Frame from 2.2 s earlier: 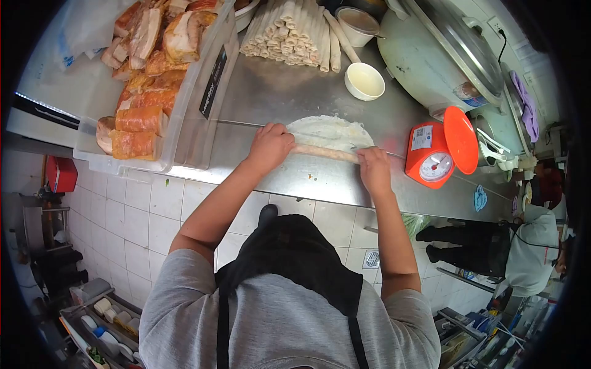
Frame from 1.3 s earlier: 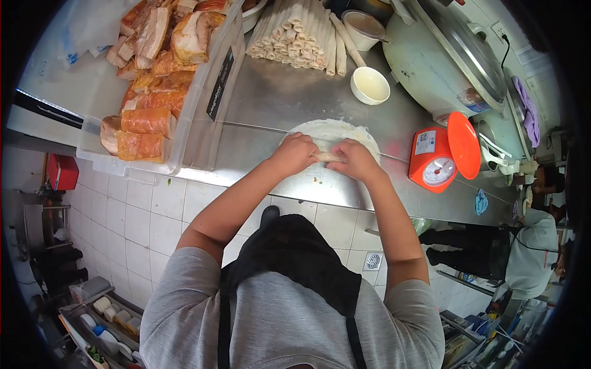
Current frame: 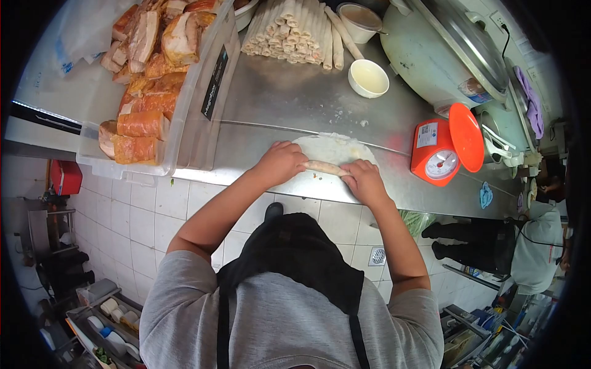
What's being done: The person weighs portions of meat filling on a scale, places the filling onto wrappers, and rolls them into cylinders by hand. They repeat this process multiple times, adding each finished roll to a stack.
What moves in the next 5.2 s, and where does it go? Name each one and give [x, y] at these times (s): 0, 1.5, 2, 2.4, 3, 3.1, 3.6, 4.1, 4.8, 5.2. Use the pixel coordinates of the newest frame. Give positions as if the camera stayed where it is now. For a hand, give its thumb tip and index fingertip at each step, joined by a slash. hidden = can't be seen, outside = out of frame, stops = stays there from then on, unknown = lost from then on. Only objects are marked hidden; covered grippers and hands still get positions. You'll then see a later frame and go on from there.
long spring roll in thin white wrapper: [325, 168] [335, 165] [332, 163] [331, 162] [331, 162] [330, 163] [328, 163] [320, 161] stops
left hand: [302, 169]/[304, 161] [315, 166]/[317, 158] [344, 176]/[345, 163] [346, 174]/[345, 163] [346, 174]/[345, 164] [345, 174]/[345, 164] [304, 168]/[300, 154] [293, 164]/[289, 149] [289, 162]/[281, 152] [288, 163]/[280, 154]
right hand: [346, 177]/[344, 168] [357, 178]/[356, 167] [362, 93]/[370, 79] [368, 178]/[361, 159] [370, 185]/[359, 155] [380, 199]/[369, 167] [363, 89]/[370, 78] [349, 171]/[335, 141] [356, 95]/[363, 79] [309, 176]/[287, 146]

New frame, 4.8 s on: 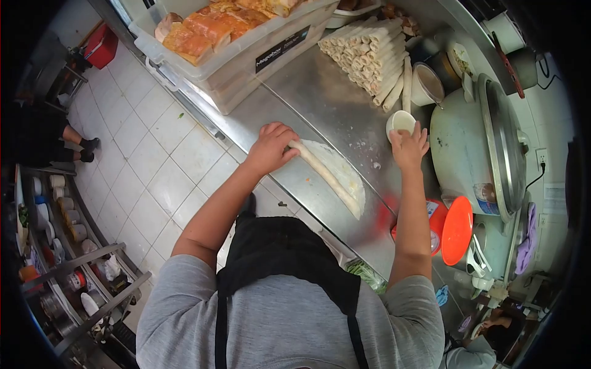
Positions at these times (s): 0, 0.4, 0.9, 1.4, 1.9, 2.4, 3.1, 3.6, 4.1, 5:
long spring roll in thin white wrapper: [321, 169] [319, 166] [326, 173] [332, 165] [337, 165] [341, 159] [363, 166] [378, 156] [390, 153] [390, 156]
left hand: [295, 153]/[296, 140] [295, 153]/[293, 140] [306, 166]/[312, 156] [316, 154]/[321, 147] [324, 160]/[330, 155] [331, 150]/[334, 146] [344, 157]/[349, 152] [410, 164]/[410, 159] [396, 165]/[400, 154] [398, 164]/[405, 152]
right hand: [387, 137]/[400, 129] [305, 176]/[303, 139] [339, 196]/[347, 186] [339, 188]/[346, 178] [339, 179]/[347, 170] [345, 170]/[350, 163] [380, 181]/[386, 172] [422, 149]/[425, 146] [411, 163]/[419, 157] [410, 178]/[408, 158]

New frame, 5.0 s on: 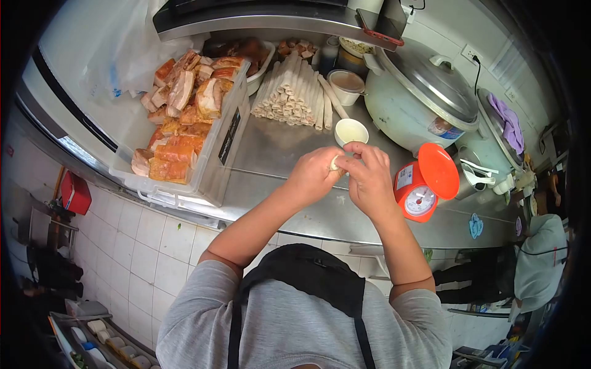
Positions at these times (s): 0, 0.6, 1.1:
long spring roll in thin white wrapper: [333, 167] [331, 162] [306, 160]
left hand: [342, 167]/[342, 157] [348, 163]/[345, 159] [293, 115]/[298, 121]
right hand: [355, 170]/[341, 161] [349, 177]/[340, 156] [313, 205]/[312, 189]

